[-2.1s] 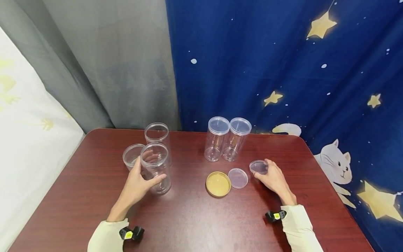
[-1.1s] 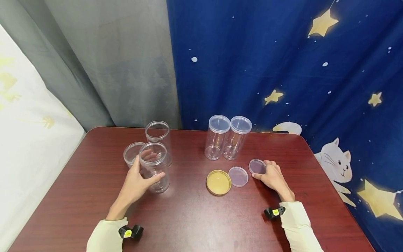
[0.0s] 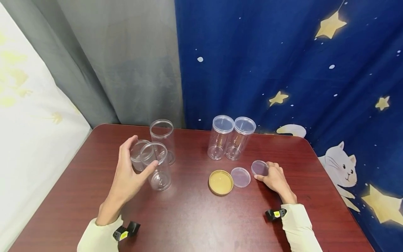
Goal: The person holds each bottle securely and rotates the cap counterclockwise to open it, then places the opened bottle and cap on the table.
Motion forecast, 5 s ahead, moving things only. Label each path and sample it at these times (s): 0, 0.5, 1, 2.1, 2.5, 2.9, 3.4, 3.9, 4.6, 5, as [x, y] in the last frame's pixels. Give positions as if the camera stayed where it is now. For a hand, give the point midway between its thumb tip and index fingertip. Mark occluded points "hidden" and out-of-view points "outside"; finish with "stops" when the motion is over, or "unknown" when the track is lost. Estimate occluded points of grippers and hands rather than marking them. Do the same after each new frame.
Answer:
tall clear plastic jar: [219, 141] [219, 141] [219, 141] [219, 141] [219, 141] [219, 141] [220, 139] [220, 139] [207, 144] [206, 149]
translucent plastic screw lid: [223, 124] [223, 124] [223, 124] [223, 124] [223, 124] [223, 124] [223, 124] [223, 123] [209, 124] [210, 131]
left hand: [142, 149] [147, 148] [181, 157] [210, 140] [213, 135] [213, 136] [216, 136] [215, 136] [205, 141] [204, 147]

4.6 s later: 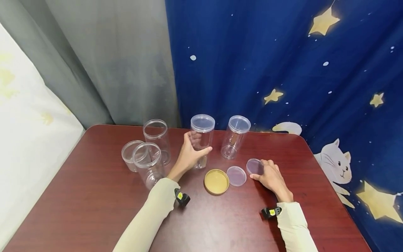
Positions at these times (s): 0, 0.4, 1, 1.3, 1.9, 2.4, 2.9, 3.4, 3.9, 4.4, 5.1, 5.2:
tall clear plastic jar: [201, 143] [200, 149] [198, 154] [199, 155] [200, 155] [204, 159] [202, 158] [204, 163] [203, 164] [203, 157] [202, 159] [202, 161]
translucent plastic screw lid: [203, 123] [204, 130] [201, 135] [203, 136] [204, 136] [207, 140] [203, 141] [205, 145] [206, 147] [204, 141] stops
left hand: [200, 140] [198, 147] [196, 153] [198, 154] [199, 153] [204, 157] [202, 155] [205, 157] [206, 158] [203, 152] [204, 155] [204, 156]
right hand: [253, 169] [254, 168] [262, 153] [248, 144] [210, 138] [203, 141] [198, 143] [201, 149] [202, 150] [197, 143] [197, 146] [197, 148]

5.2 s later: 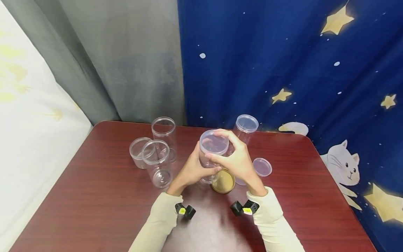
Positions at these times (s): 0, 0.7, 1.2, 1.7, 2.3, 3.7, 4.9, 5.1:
right hand: [206, 146] [210, 142] [210, 141] [212, 144] [214, 140] [213, 143] stops

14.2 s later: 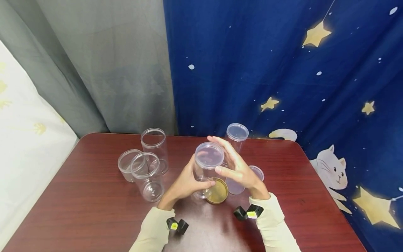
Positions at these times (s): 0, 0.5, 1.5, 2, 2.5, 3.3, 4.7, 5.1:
tall clear plastic jar: [205, 172] [205, 169] [203, 172] [205, 174] [205, 171] [205, 169] [197, 170] [193, 164]
left hand: [208, 168] [205, 166] [205, 168] [207, 169] [207, 167] [205, 166] [201, 165] [194, 161]
right hand: [210, 152] [205, 151] [200, 160] [203, 161] [209, 154] [200, 155] [208, 153] [213, 155]

